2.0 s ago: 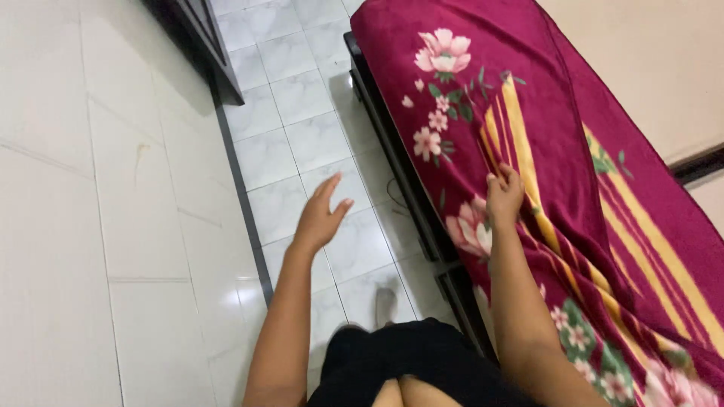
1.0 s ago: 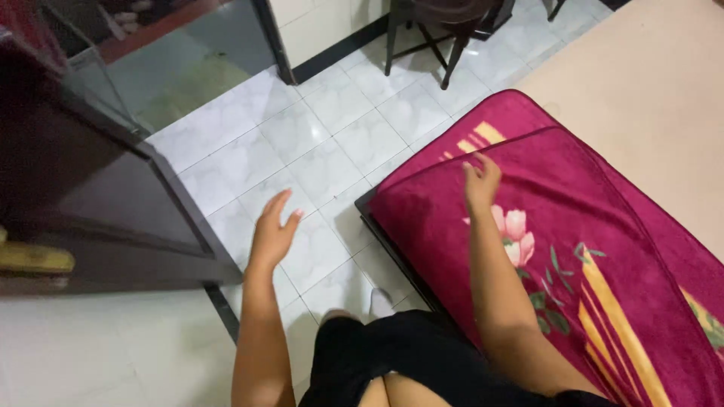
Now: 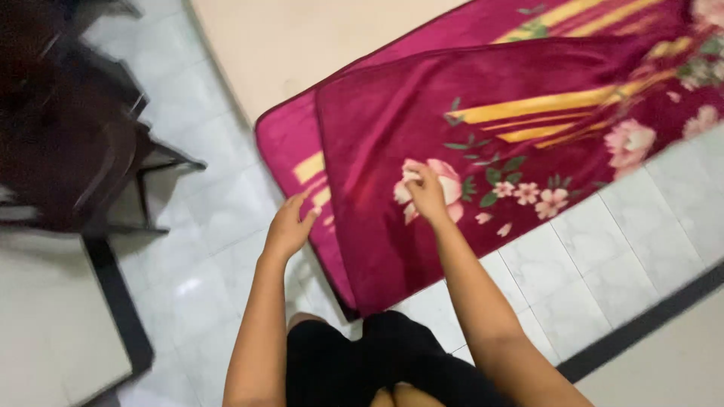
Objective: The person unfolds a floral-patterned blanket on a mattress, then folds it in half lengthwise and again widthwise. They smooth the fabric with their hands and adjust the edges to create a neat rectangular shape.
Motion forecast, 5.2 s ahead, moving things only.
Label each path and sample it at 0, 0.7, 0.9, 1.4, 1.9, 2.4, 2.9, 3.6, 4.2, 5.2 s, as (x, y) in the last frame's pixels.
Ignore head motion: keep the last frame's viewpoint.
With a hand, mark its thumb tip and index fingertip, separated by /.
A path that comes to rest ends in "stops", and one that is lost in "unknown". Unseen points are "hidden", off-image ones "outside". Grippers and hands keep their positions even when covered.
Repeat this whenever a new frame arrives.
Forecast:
magenta floral blanket: (520, 124) (451, 128) (445, 121) (481, 127) (439, 141) (415, 133) (410, 141) (437, 156) (431, 165) (400, 122)
left hand: (316, 207)/(308, 188) (327, 122)/(323, 114) (339, 92)/(320, 76) (289, 74)/(281, 78) (310, 76)/(307, 81) (264, 59)/(265, 55) (279, 64)/(285, 62) (304, 144)/(309, 133) (337, 180)/(341, 169) (308, 110)/(309, 105)
right hand: (409, 179)/(411, 166) (331, 199)/(350, 173) (344, 200)/(354, 172) (360, 198)/(367, 182) (358, 232)/(369, 209) (330, 212)/(342, 189) (336, 223)/(349, 203) (391, 294)/(402, 306) (373, 311)/(369, 314) (299, 111)/(333, 94)

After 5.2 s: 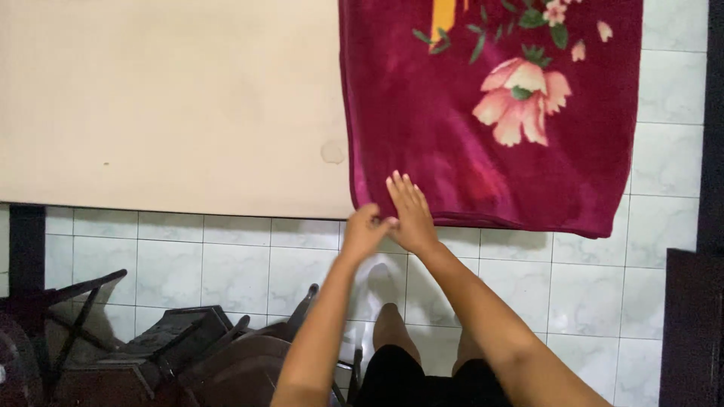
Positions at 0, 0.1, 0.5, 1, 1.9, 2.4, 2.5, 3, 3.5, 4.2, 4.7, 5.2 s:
magenta floral blanket: (486, 113) (490, 113) (489, 94) (477, 113) (476, 101) (482, 97) (481, 97) (519, 1) stops
left hand: (390, 218)/(379, 215) (396, 217)/(388, 215) (381, 198)/(371, 194) (330, 219)/(330, 221) (456, 222)/(446, 182) (422, 205)/(431, 182) (425, 209)/(436, 189) (479, 234)/(466, 193) (544, 149)/(499, 118) outside outside outside
right hand: (383, 230)/(387, 181) (387, 213)/(386, 171) (479, 182)/(467, 150) (360, 262)/(347, 243) (567, 242)/(600, 204) (652, 233)/(637, 208) (643, 239)/(624, 211) (649, 237)/(650, 209) outside outside outside outside

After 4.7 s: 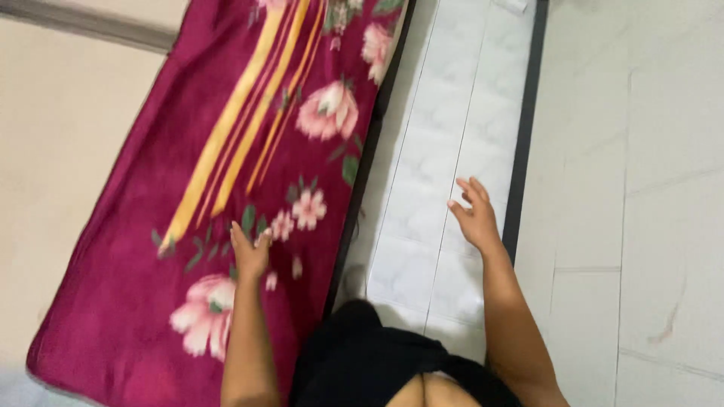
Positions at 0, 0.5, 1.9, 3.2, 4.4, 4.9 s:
magenta floral blanket: (232, 164) (232, 164) (264, 71) (277, 46) outside outside
left hand: (269, 228)/(234, 214) (337, 81)/(306, 66) (222, 77)/(199, 84) (224, 79)/(200, 86) outside outside
right hand: (448, 199)/(456, 175) (462, 49)/(465, 26) (220, 18)/(206, 8) (305, 17)/(290, 8) outside outside

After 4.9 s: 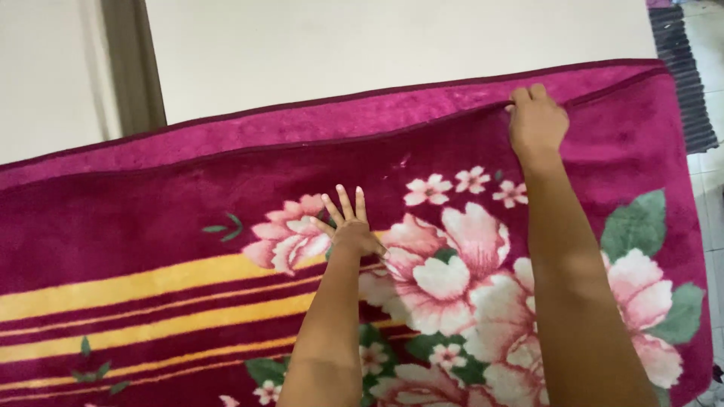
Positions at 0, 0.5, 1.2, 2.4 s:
magenta floral blanket: (351, 249) (379, 256) (426, 243) (437, 241)
left hand: (380, 255)/(353, 191) (376, 225)/(357, 189) (482, 227)/(456, 184) (581, 156)/(557, 112)
right hand: (504, 111)/(513, 105) (381, 273)/(376, 236) (545, 184)/(565, 157) (600, 157)/(599, 122)

